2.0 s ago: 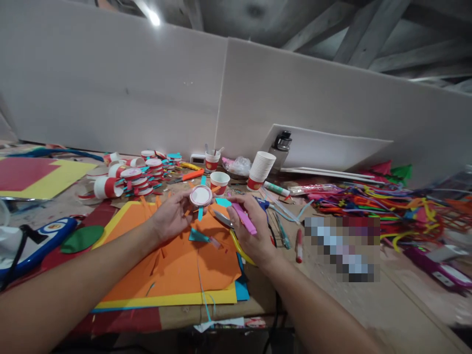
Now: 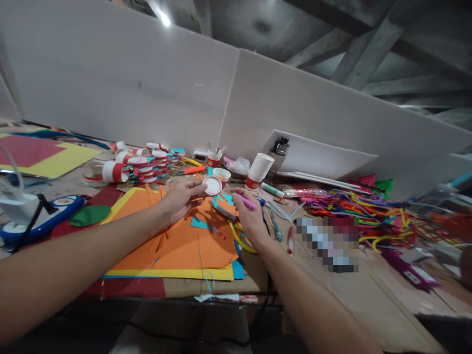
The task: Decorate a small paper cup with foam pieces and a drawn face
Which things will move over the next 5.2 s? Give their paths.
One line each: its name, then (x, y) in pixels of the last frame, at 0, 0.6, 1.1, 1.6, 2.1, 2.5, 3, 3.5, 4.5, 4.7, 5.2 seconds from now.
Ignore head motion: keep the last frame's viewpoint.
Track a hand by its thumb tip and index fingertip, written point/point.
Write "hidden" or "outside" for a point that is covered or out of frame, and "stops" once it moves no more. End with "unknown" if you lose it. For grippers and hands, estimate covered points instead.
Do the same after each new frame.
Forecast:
pink marker: (246, 202) (247, 202) (242, 207) (242, 205) (246, 205) (235, 192) (236, 199) (239, 199) (236, 203) stops
left hand: (209, 185)/(209, 186) (208, 184)/(209, 184) (209, 185)/(208, 184) (212, 187)/(211, 187) (210, 187)/(209, 186) (210, 186)/(209, 187) (211, 188)/(209, 189) (211, 188)/(209, 190) (214, 193)/(213, 194) stops
right hand: (236, 192)/(231, 193) (237, 192)/(234, 189) (231, 197)/(228, 191) (232, 198)/(229, 191) (236, 194)/(232, 192) (223, 182)/(226, 178) (224, 191)/(226, 186) (226, 190)/(227, 188) (223, 195)/(223, 190) (222, 195)/(223, 190) (221, 196)/(221, 193)

